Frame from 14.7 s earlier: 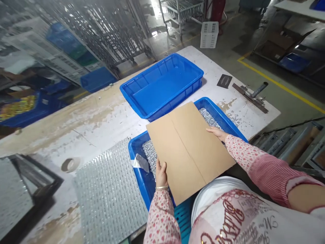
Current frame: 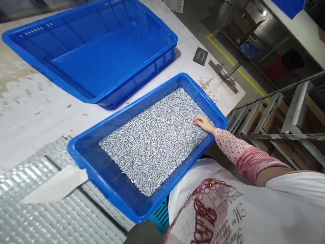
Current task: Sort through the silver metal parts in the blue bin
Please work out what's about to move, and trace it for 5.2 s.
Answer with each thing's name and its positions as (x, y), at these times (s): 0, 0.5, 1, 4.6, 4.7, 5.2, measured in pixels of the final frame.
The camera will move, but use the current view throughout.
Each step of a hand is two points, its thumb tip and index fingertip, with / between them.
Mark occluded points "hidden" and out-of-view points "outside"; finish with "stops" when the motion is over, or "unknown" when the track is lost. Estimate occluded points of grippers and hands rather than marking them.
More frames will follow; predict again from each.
right hand: (196, 122)/(193, 122) (197, 124)/(194, 124) (194, 128)/(192, 129) (120, 120)/(120, 121) (118, 118)/(118, 120) (143, 125)/(147, 127)

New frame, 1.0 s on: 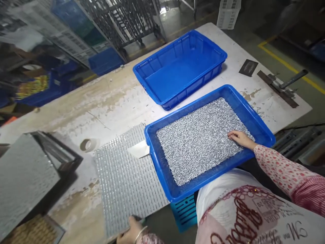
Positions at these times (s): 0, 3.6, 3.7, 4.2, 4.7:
small handful of silver metal parts: hidden hidden hidden (177, 138) (205, 145)
small silver metal part: hidden hidden hidden (191, 127) (213, 137)
right hand: (231, 136)/(228, 136) (172, 117)/(171, 118) (171, 115)/(171, 117) (190, 123)/(192, 126) (213, 134)/(213, 136)

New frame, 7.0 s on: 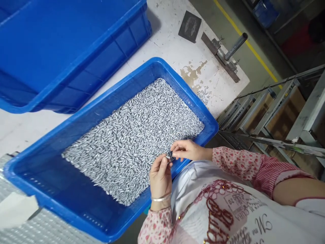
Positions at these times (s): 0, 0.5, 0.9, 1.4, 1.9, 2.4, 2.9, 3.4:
small handful of silver metal parts: (168, 158) hidden hidden hidden (163, 168) (159, 168) (128, 188) hidden
small silver metal part: (172, 154) (173, 159) (171, 162) (170, 162) (171, 153) hidden hidden hidden
left hand: (167, 159)/(165, 156) (172, 162)/(171, 160) (169, 164)/(172, 162) (168, 165)/(170, 163) (157, 171)/(158, 157) (160, 171)/(159, 161) (127, 190)/(126, 188) (116, 205)/(112, 203)
right hand: (173, 155)/(171, 151) (173, 162)/(175, 159) (171, 167)/(174, 162) (171, 165)/(173, 162) (172, 155)/(172, 153) (184, 139)/(184, 137) (197, 131)/(195, 134) (198, 132)/(198, 134)

